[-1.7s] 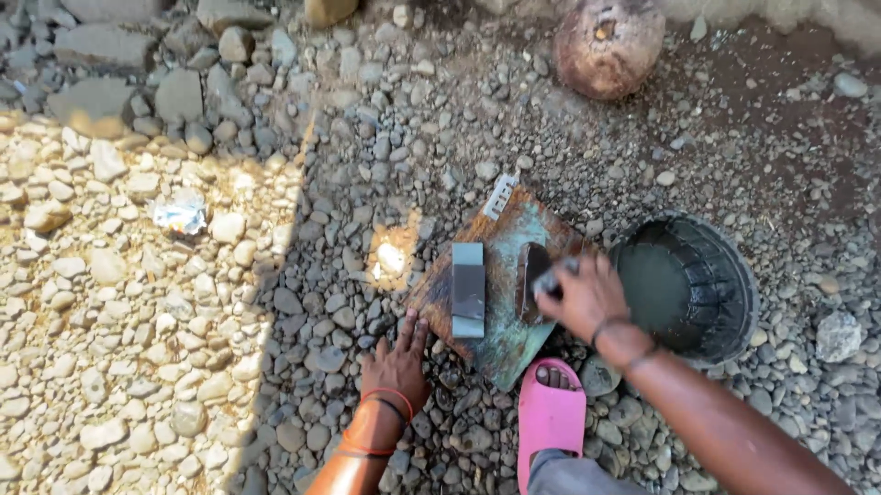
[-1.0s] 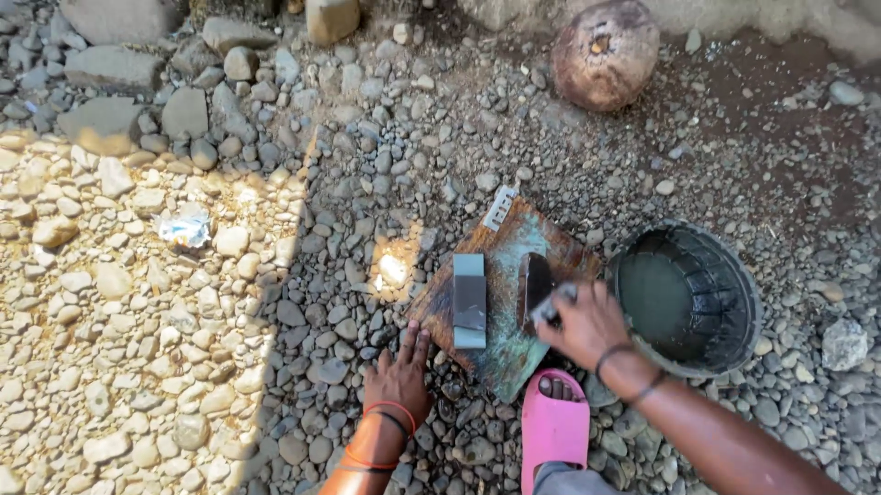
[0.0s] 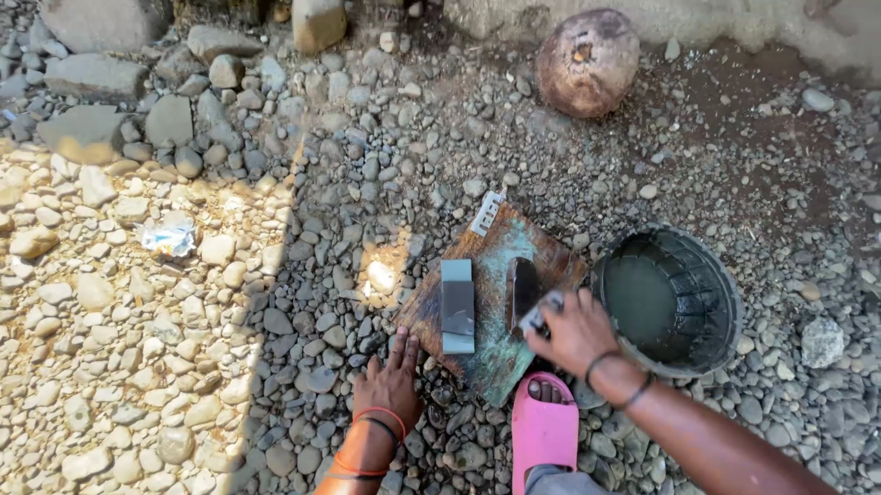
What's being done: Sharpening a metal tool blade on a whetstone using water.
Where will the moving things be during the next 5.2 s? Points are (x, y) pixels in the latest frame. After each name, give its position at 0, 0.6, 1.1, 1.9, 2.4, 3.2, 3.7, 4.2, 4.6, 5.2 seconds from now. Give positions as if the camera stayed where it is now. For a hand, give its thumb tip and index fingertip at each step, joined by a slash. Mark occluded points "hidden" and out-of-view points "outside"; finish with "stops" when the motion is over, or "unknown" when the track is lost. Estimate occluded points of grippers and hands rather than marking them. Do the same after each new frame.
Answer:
slotted metal planer blade: (541, 313) (526, 299) (519, 300) (517, 314) (519, 293) (518, 321) (539, 282) (537, 300) (544, 295) (545, 301)
left hand: (406, 390)/(411, 335) (410, 394)/(414, 335) (416, 398)/(415, 335) (413, 397)/(415, 336) (415, 399)/(417, 336) (410, 396)/(415, 335) (417, 399)/(418, 336) stops
right hand: (529, 327)/(543, 299) (515, 331)/(530, 306) (509, 326)/(521, 298) (510, 341)/(521, 309) (507, 324)/(523, 295) (510, 344)/(521, 312) (525, 311)/(542, 289) (527, 320)/(541, 293) (531, 319)/(546, 297) (534, 315)/(549, 291)

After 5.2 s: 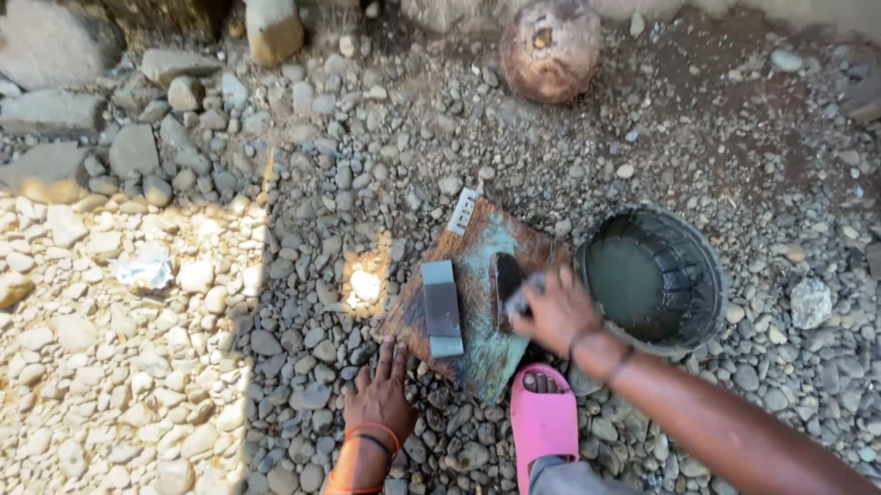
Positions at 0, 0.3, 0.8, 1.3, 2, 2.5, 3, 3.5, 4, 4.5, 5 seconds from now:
slotted metal planer blade: (523, 296) (526, 281) (579, 194) (674, 279) (628, 292) (528, 309) (485, 299) (487, 331) (483, 299) (484, 344) (497, 283)
right hand: (513, 311)/(527, 286) (513, 301)/(531, 279) (566, 209)/(592, 194) (674, 291)/(674, 293) (617, 313)/(634, 285) (524, 330)/(535, 291) (474, 337)/(491, 303) (480, 346)/(493, 311) (476, 345)/(491, 308) (476, 354)/(488, 315) (484, 324)/(507, 295)

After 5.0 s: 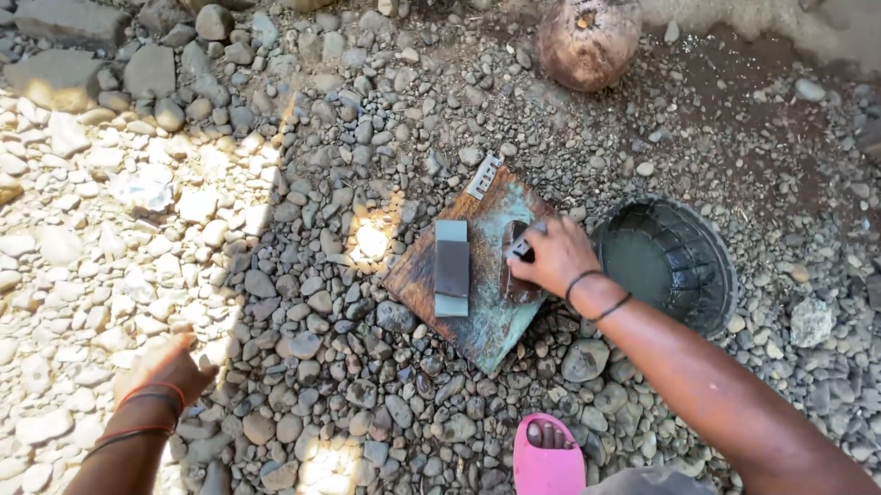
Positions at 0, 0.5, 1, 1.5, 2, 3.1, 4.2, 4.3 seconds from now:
slotted metal planer blade: (524, 242) (524, 280) (538, 230) (531, 275) (537, 234) (510, 261) (509, 292) (511, 268)
right hand: (509, 278)/(530, 256) (514, 284)/(534, 264) (524, 258)/(546, 239) (520, 278)/(540, 255) (524, 260)/(549, 244) (500, 291)/(520, 265) (501, 314)/(515, 282) (500, 305)/(515, 276)

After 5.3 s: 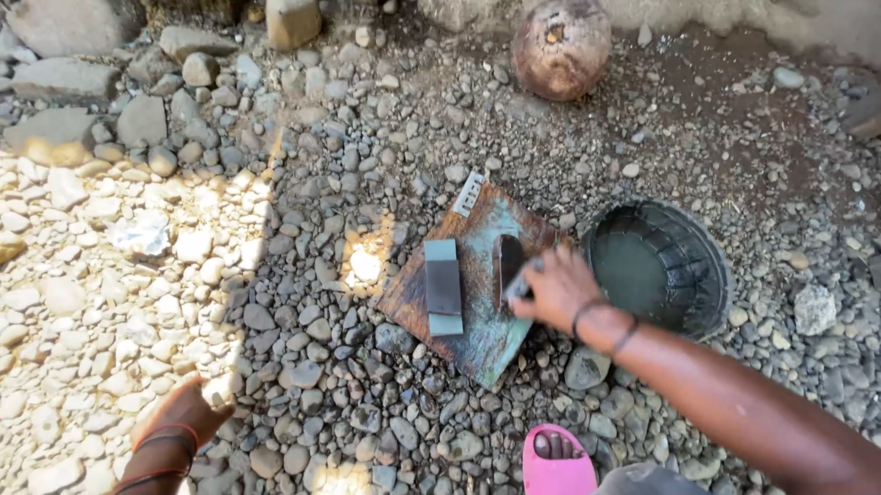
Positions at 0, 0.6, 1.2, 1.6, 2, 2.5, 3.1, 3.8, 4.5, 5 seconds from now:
slotted metal planer blade: (523, 281) (527, 297) (511, 276) (504, 314) (504, 314) (500, 269) (512, 283) (523, 273) (527, 278) (529, 282)
right hand: (512, 307)/(529, 280) (516, 301)/(538, 278) (503, 304)/(521, 279) (500, 324)/(517, 292) (498, 335)/(514, 300) (492, 306)/(507, 274) (502, 319)/(516, 293) (517, 305)/(533, 281) (535, 212)/(543, 235) (510, 258)/(539, 292)

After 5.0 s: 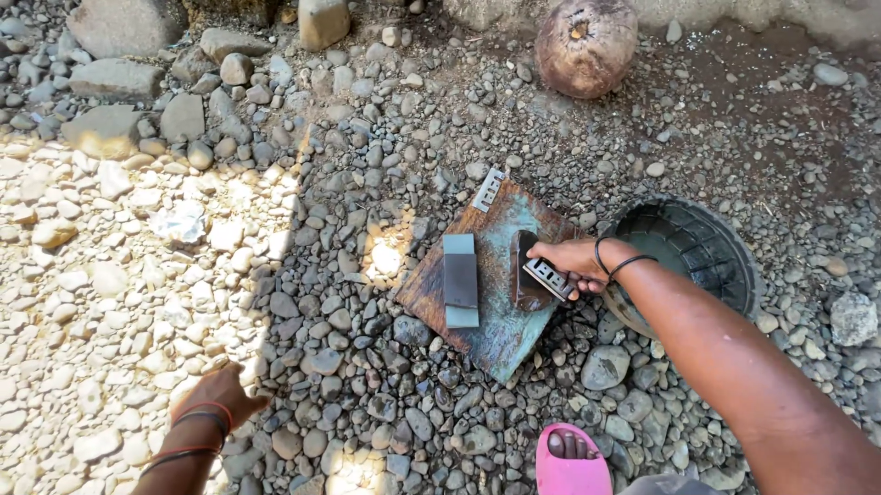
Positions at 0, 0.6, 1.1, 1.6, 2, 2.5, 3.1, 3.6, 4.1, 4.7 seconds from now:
slotted metal planer blade: (549, 279) (528, 273) (532, 263) (542, 298) (539, 284) (530, 253) (530, 261) (534, 274) (543, 301) (541, 295)
left hand: (267, 401)/(236, 371) (266, 403)/(233, 380) (266, 401)/(230, 377) (270, 396)/(236, 378) (252, 383)/(239, 374) (267, 379)/(241, 334) (257, 397)/(229, 362) (266, 390)/(231, 361) (260, 396)/(230, 365) (250, 384)/(222, 358)
right hand: (531, 255)/(559, 290) (540, 289)/(525, 260) (540, 285)/(532, 250) (544, 308)/(535, 270) (545, 302)/(536, 266) (540, 284)/(531, 251) (542, 295)/(533, 259) (540, 294)/(531, 258) (548, 310)/(539, 274) (546, 306)/(539, 270)

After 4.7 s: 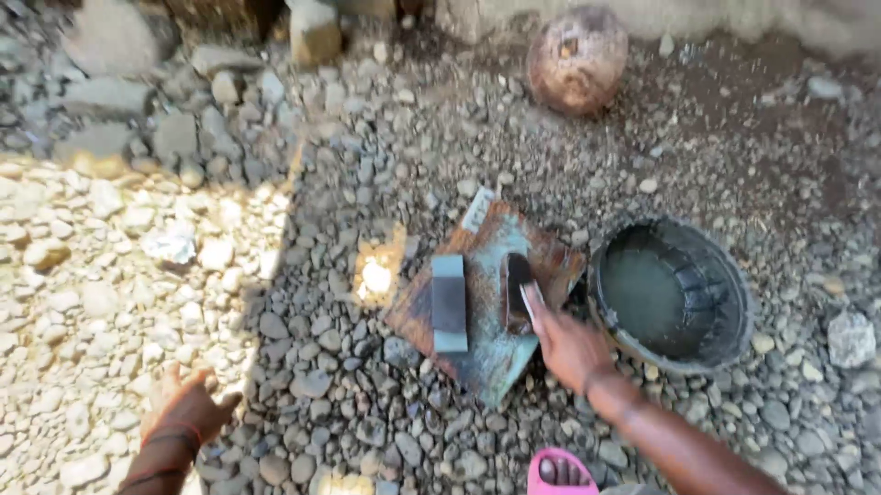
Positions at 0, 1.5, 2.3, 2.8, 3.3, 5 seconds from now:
slotted metal planer blade: (531, 304) (530, 304) (526, 296) (518, 269) (525, 326) (513, 275)
left hand: (241, 395)/(213, 369) (250, 413)/(215, 383) (250, 414)/(218, 383) (254, 416)/(223, 390) (257, 419)/(229, 388) (264, 426)/(239, 399)
right hand: (537, 315)/(529, 279) (532, 315)/(524, 278) (534, 317)/(525, 277) (529, 309)/(522, 272) (531, 332)/(524, 292) (647, 281)/(644, 288)

